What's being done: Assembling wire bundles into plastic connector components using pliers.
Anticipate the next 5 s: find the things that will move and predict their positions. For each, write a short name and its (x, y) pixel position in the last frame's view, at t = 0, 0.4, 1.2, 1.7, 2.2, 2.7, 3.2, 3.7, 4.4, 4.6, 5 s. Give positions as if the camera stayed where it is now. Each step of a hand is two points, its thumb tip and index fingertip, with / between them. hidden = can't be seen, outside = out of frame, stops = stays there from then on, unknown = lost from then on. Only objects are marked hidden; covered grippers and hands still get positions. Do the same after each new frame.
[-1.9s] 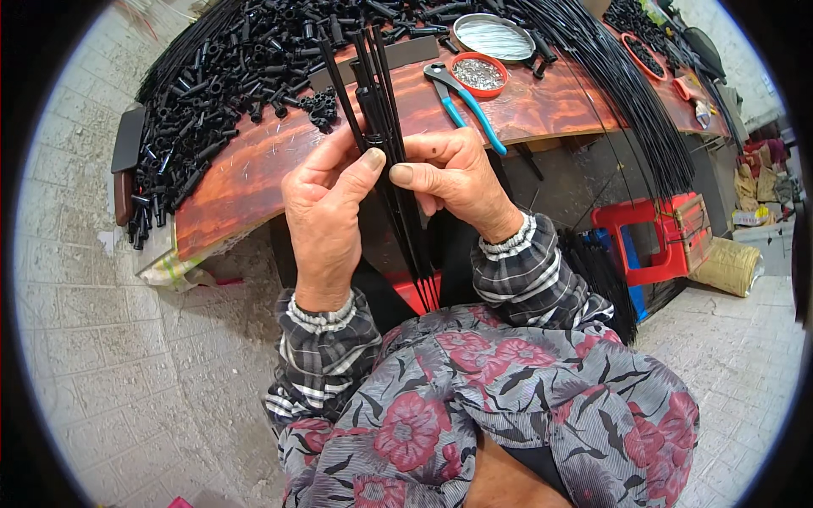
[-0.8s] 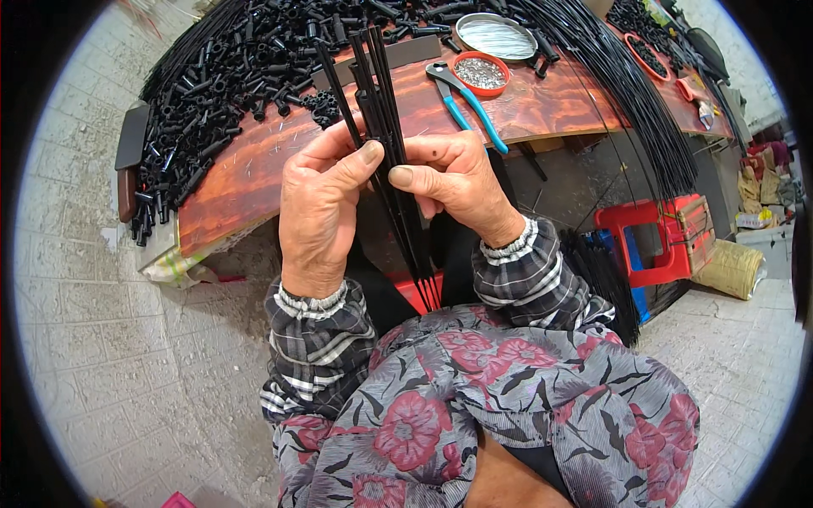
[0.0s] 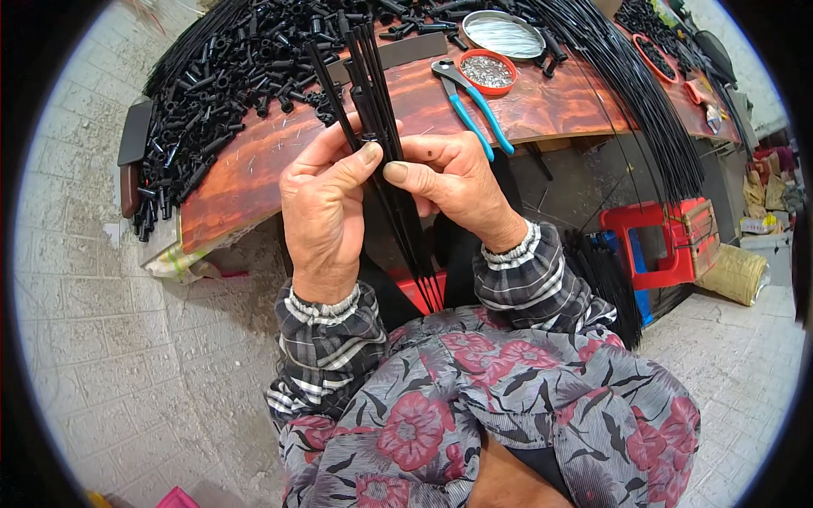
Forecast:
bundle of black rods with plastic connector: (379, 165) (374, 167) (373, 153) (367, 148) (373, 148) (372, 149) (373, 144) (355, 146) (373, 144) stops
left hand: (381, 156)/(376, 124) (378, 157)/(371, 127) (364, 112)/(384, 108) (347, 107)/(376, 104) (382, 139)/(384, 102) (386, 140)/(385, 103) (386, 137)/(385, 100) (369, 137)/(373, 101) (379, 134)/(375, 101) (359, 140)/(361, 104) (365, 140)/(355, 116)
right hand: (397, 180)/(381, 164) (393, 184)/(376, 168) (395, 175)/(375, 152) (389, 169)/(371, 149) (396, 159)/(376, 145) (394, 160)/(376, 146) (397, 155)/(378, 142) (374, 164)/(361, 146) (387, 150)/(376, 143) stops

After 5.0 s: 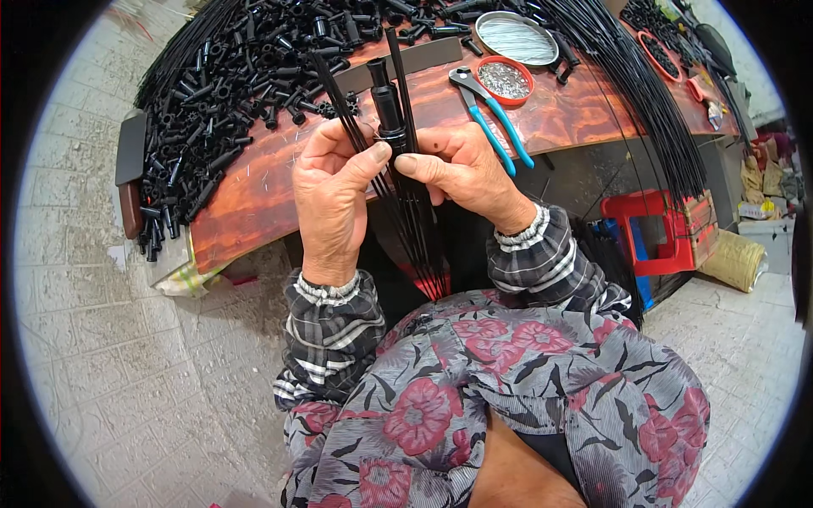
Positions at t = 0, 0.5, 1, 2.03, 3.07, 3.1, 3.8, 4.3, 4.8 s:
bundle of black rods with plastic connector: (394, 166) (390, 171) (390, 171) (390, 178) (391, 182) (390, 181) (396, 175) (376, 173) (353, 193)
left hand: (390, 159)/(378, 134) (389, 157)/(382, 123) (391, 165)/(386, 130) (383, 176)/(380, 174) (388, 181)/(377, 173) (389, 179)/(378, 172) (392, 166)/(388, 159) (385, 136)/(391, 141) (300, 158)/(334, 149)
right hand: (408, 170)/(393, 163) (407, 175)/(395, 167) (400, 184)/(392, 169) (401, 185)/(391, 177) (404, 196)/(391, 187) (403, 194)/(392, 185) (401, 175)/(398, 172) (390, 186)/(399, 164) (387, 207)/(403, 189)

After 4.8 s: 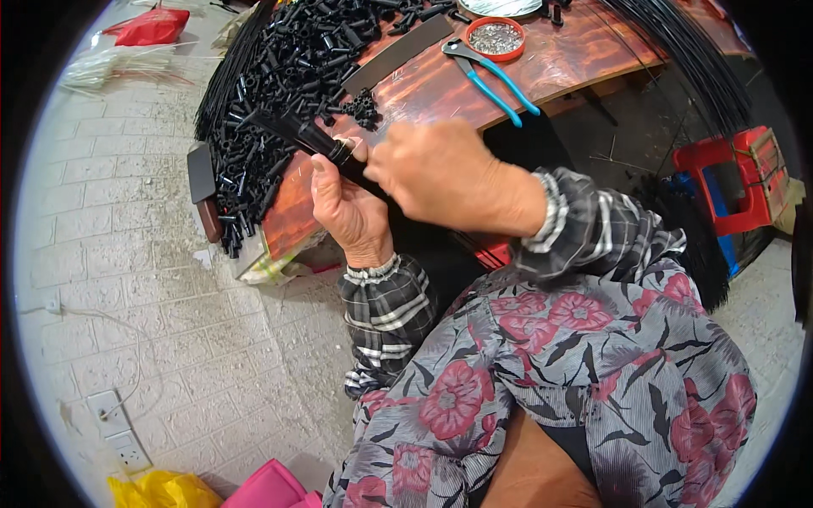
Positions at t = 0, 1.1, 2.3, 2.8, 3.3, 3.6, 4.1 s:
bundle of black rods with plastic connector: (366, 179) (381, 183) (389, 185) (392, 180) (382, 193) (385, 191) (390, 186)
pliers with blue handles: (488, 77) (488, 77) (488, 77) (488, 77) (480, 76) (484, 93) (460, 149)
left hand: (319, 162)/(345, 147) (331, 170)/(364, 153) (342, 167)/(374, 137) (350, 170)/(382, 134) (332, 187)/(377, 157) (337, 175)/(381, 143) (339, 171)/(388, 144)
right hand: (393, 184)/(406, 167) (389, 161)/(391, 174) (400, 164)/(413, 168) (428, 150)/(445, 142) (512, 126)/(507, 84) (520, 154)/(508, 133) (509, 167)/(470, 127)

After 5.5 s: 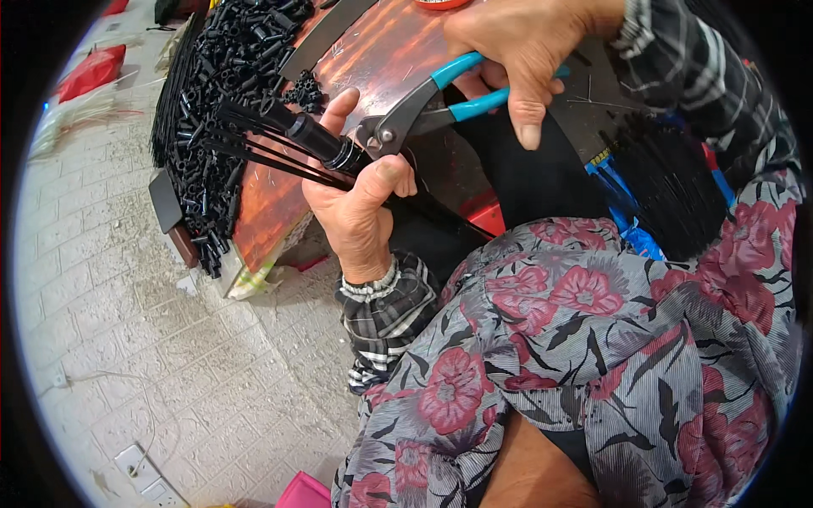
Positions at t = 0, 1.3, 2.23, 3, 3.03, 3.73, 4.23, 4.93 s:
bundle of black rods with plastic connector: (361, 169) (360, 169) (349, 179) (354, 174) (359, 170) (361, 161) (337, 186) (324, 170)
pliers with blue handles: (451, 97) (448, 94) (438, 134) (438, 101) (447, 95) (442, 109) (408, 94) (328, 139)
left hand: (406, 169)/(361, 113) (423, 183)/(390, 120) (262, 208)/(381, 123) (268, 195)/(389, 115) (269, 192)/(391, 115) (268, 178)/(387, 111) (248, 218)/(332, 123) (260, 208)/(310, 133)
right hand: (526, 122)/(531, 78) (487, 64)/(491, 40) (472, 146)/(473, 123) (497, 62)/(512, 48) (499, 59)/(515, 45) (486, 91)/(493, 84) (432, 143)/(445, 134) (340, 164)/(343, 154)

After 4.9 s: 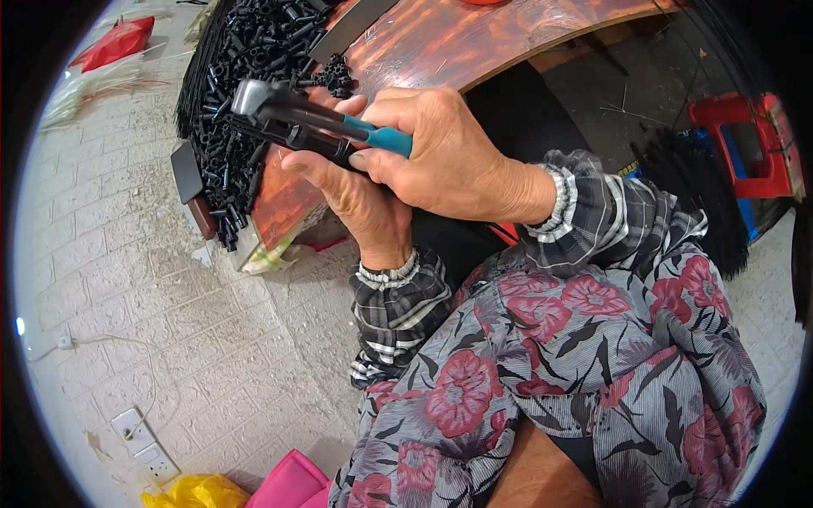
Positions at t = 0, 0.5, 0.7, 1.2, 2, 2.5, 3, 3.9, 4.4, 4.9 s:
bundle of black rods with plastic connector: (351, 155) (355, 176) (359, 174) (356, 171) (362, 187) (371, 189) (377, 190) (388, 182) (374, 177) (376, 169)
pliers with blue handles: (356, 130) (449, 119) (427, 112) (434, 121) (481, 133) (500, 146) (512, 139) (503, 127) (461, 118) (460, 112)
left hand: (280, 189)/(339, 115) (281, 194)/(361, 117) (281, 194)/(366, 113) (285, 188)/(373, 123) (390, 189)/(399, 137) (416, 201)/(410, 141) (426, 212)/(419, 139) (307, 211)/(424, 137) (301, 191)/(398, 127) (303, 181)/(399, 122)
right hand: (367, 153)/(372, 143) (500, 124)/(450, 96) (492, 106)/(419, 76) (484, 120)/(451, 93) (570, 216)/(542, 181) (576, 221)/(549, 184) (579, 207)/(561, 161) (571, 188)/(568, 162) (510, 137)/(461, 86) (490, 119)/(477, 85)

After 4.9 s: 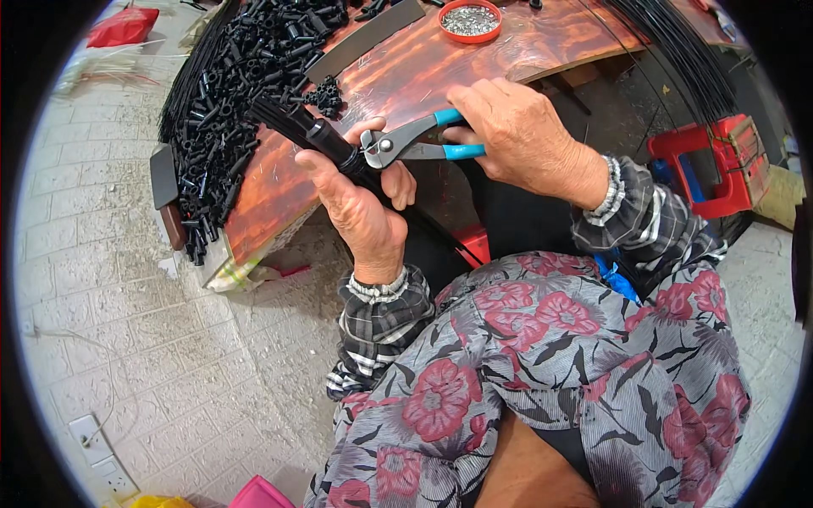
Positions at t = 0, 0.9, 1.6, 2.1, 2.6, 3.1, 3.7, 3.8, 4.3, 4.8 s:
bundle of black rods with plastic connector: (367, 177) (365, 165) (359, 161) (359, 162) (375, 168) (368, 165) (378, 185) (379, 188) (382, 182) (382, 180)
pliers with blue handles: (445, 135) (432, 1) (440, 7) outside outside (448, 39) (375, 147) (373, 152) (404, 144) (408, 128)
left hand: (299, 179)/(391, 137) (303, 160)/(355, 132) (313, 158)/(353, 121) (335, 163)/(348, 128) (337, 169)/(359, 144) (304, 162)/(369, 128) (385, 159)/(370, 130) (384, 158)/(368, 131) (386, 161)/(364, 121) (396, 155)/(375, 119)
right hand: (470, 143)/(462, 110) (479, 20)/(478, 16) (461, 1)/outside outside (493, 10)/outside (416, 95)/(418, 85) (402, 154)/(380, 127) (404, 156)/(379, 130) (412, 165)/(401, 141) (413, 161)/(408, 133)

